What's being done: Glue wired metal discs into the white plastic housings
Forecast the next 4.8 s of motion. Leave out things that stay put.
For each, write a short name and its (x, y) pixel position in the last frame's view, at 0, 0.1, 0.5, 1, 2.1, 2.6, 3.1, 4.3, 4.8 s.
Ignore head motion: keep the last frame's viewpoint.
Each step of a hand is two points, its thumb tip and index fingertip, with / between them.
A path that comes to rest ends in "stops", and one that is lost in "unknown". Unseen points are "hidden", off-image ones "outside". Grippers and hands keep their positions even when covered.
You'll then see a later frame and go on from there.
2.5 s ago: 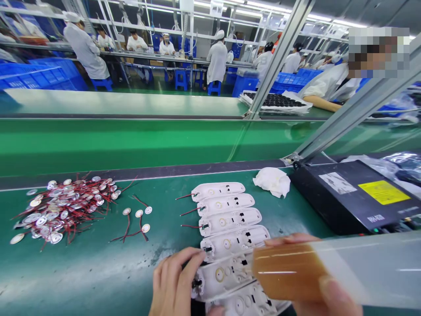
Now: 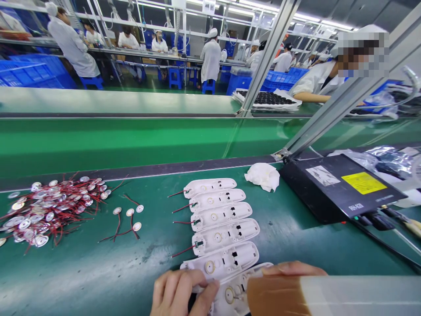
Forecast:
glue syringe with green cap: hidden hidden hidden outside (339, 190) (397, 209) (409, 208) outside (388, 216)

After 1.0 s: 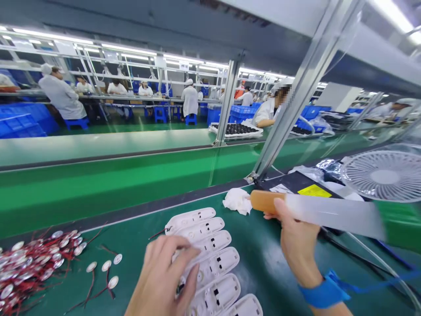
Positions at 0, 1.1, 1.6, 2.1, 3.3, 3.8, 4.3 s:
glue syringe with green cap: (329, 213) (289, 207) (329, 217) (332, 216) (364, 229) (326, 225) (304, 234)
left hand: (196, 246)/(206, 241) (238, 201)/(235, 198) (238, 203)/(236, 200) (234, 200)/(230, 197) (240, 204)/(236, 201) (233, 200)/(229, 192) (194, 210)/(200, 205)
right hand: (274, 198)/(277, 203) (260, 199)/(258, 197) (279, 199)/(279, 206) (289, 199)/(282, 210) (291, 202)/(287, 211) (283, 202)/(282, 204) (272, 207)/(269, 213)

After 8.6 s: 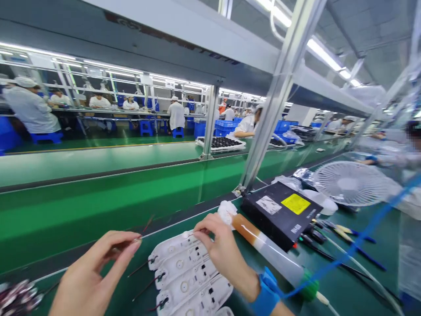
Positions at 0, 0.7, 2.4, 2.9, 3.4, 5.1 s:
wired metal disc: (185, 235) hidden (172, 250) stops
right hand: (195, 233)/(193, 238) (192, 254)/(187, 262) (184, 239)/(180, 243) (182, 244)/(177, 249) (180, 246)/(172, 253) (193, 256)/(191, 265)

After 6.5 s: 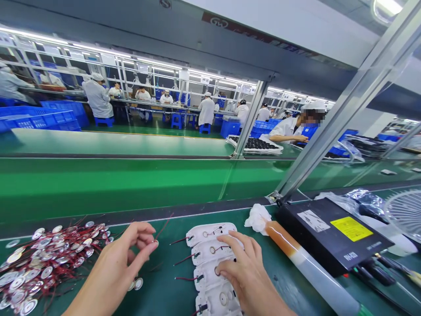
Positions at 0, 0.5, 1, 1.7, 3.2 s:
wired metal disc: (151, 241) (188, 296) (226, 294) (222, 300) (222, 300)
wired metal disc: (131, 285) (131, 285) (133, 268) (134, 249) outside
left hand: (156, 241)/(153, 237) (191, 288)/(189, 291) (128, 283)/(142, 278) (137, 246)/(140, 255) (132, 274)/(138, 278)
right hand: (232, 263)/(222, 274) (199, 298)/(200, 293) (239, 276)/(241, 288) (237, 276)/(236, 292) (231, 314)/outside

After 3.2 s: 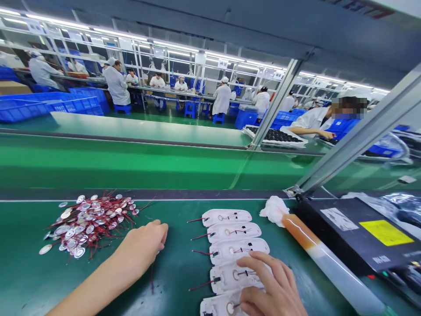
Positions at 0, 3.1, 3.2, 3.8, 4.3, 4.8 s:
white plastic housing: (238, 276) (242, 274) (242, 274) (217, 198) (205, 161) (204, 159)
white plastic housing: (234, 305) (246, 307) (246, 306) (219, 212) (207, 172) (208, 163)
white plastic housing: hidden outside outside (227, 223) (212, 183) (211, 169)
left hand: (155, 241)/(160, 246) (202, 308)/(206, 311) (204, 307)/(208, 312) unknown
right hand: (244, 288)/(247, 298) (289, 290)/(279, 272) (293, 284)/(282, 268) (297, 235)/(288, 228) (304, 230)/(296, 224) (289, 228)/(282, 223)

